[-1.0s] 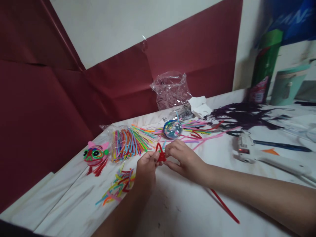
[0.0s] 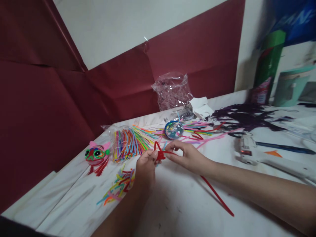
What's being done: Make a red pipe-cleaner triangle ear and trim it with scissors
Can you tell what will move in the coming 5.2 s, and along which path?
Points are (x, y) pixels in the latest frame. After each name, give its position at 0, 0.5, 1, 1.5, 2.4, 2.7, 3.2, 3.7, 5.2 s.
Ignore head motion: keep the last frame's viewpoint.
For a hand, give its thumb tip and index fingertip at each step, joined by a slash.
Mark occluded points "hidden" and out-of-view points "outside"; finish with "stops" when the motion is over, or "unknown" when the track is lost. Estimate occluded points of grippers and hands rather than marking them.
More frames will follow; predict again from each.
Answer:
red pipe-cleaner triangle with long tail: (160, 154) (162, 155) (162, 155) (164, 151) (166, 158) (163, 156) (161, 155) (157, 153) (162, 159)
left hand: (157, 151)/(157, 158) (159, 153)/(159, 160) (159, 153)/(159, 158) (152, 149)/(159, 153) (165, 155)/(165, 160) (164, 156)/(164, 158) (164, 156)/(164, 157) (159, 155)/(159, 156) (165, 161)/(162, 163)
right hand: (167, 154)/(166, 153) (166, 160)/(165, 158) (169, 147)/(169, 153) (168, 151)/(172, 156) (167, 159)/(171, 161) (166, 159)/(167, 162) (167, 160)/(167, 163) (170, 153)/(171, 157) (169, 158)/(170, 167)

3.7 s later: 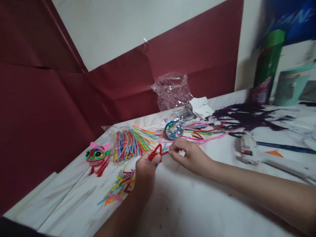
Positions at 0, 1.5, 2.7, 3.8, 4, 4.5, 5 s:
red pipe-cleaner triangle with long tail: (157, 153) (162, 159) (164, 159) (165, 159) (164, 162) stops
left hand: (159, 155)/(159, 156) (165, 161)/(162, 163) (166, 160)/(163, 159) (162, 157)/(163, 157) (162, 158)/(162, 158) (158, 155)/(161, 159) (163, 155)/(164, 160)
right hand: (170, 153)/(171, 157) (169, 158)/(170, 167) (169, 161)/(170, 167) (168, 160)/(170, 162) (166, 164)/(169, 166) (167, 162)/(170, 166) (168, 158)/(169, 163)

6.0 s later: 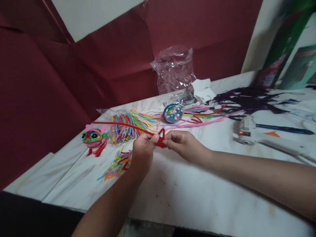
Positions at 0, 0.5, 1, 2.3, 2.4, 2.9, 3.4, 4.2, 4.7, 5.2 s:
red pipe-cleaner triangle with long tail: (160, 140) (158, 137) (160, 135) (160, 133) (160, 133) (161, 133) (159, 133) (159, 135) (157, 133) (156, 133)
right hand: (163, 142)/(165, 147) (168, 138)/(167, 142) (166, 137)/(168, 143) (169, 133)/(169, 139) (169, 134)/(169, 139) (167, 138)/(168, 140) (168, 138)/(167, 139) (166, 136)/(167, 141) (166, 134)/(167, 141) (168, 138)/(164, 140)

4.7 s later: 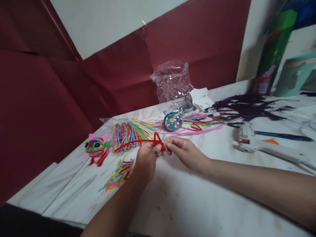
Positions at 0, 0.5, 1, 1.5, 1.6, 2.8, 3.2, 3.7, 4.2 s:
red pipe-cleaner triangle with long tail: (157, 143) (157, 142) (157, 143) (159, 145) (158, 144) (162, 145) (160, 142) (165, 148) (162, 148)

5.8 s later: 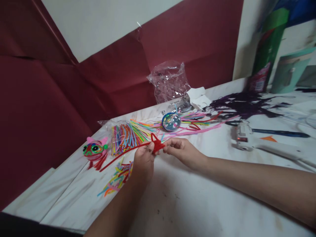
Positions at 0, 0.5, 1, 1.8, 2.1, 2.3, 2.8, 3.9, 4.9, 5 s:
red pipe-cleaner triangle with long tail: (157, 145) (158, 144) (156, 143) (160, 144) (162, 147) (163, 149) (162, 147) (160, 150) (162, 147) (162, 147)
left hand: (155, 143)/(156, 148) (159, 147)/(159, 152) (160, 147)/(160, 149) (153, 144)/(158, 148) (154, 145)/(157, 145) (160, 148)/(159, 148) (156, 146)/(157, 146) (158, 150)/(157, 150) (149, 144)/(155, 145) (154, 146)/(158, 148)
right hand: (163, 149)/(165, 150) (165, 143)/(168, 151) (166, 145)/(166, 145) (166, 143)/(170, 148) (169, 146)/(171, 151) (166, 149)/(171, 154) (167, 148)/(170, 153) (160, 153)/(166, 157) (165, 150)/(170, 151) (165, 148)/(170, 151)

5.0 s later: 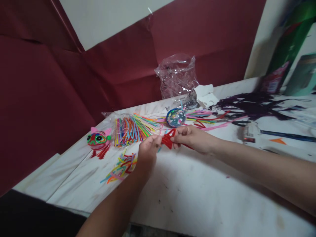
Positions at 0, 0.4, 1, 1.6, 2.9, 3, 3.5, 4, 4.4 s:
red pipe-cleaner triangle with long tail: (168, 140) (168, 141) (167, 137) (167, 141) (161, 140) (161, 140) (161, 140) (163, 141) (164, 143)
left hand: (160, 138)/(163, 141) (166, 144)/(165, 148) (160, 139)/(161, 137) (166, 142)/(164, 142) (163, 140)/(162, 145) (163, 140)/(162, 145) (162, 140)/(162, 143) (164, 140)/(165, 141) (165, 141)/(166, 142)
right hand: (171, 141)/(175, 144) (168, 139)/(172, 147) (169, 133)/(175, 143) (167, 142)/(172, 148) (167, 146)/(170, 150) (167, 145)/(170, 150) (168, 145)/(169, 149) stops

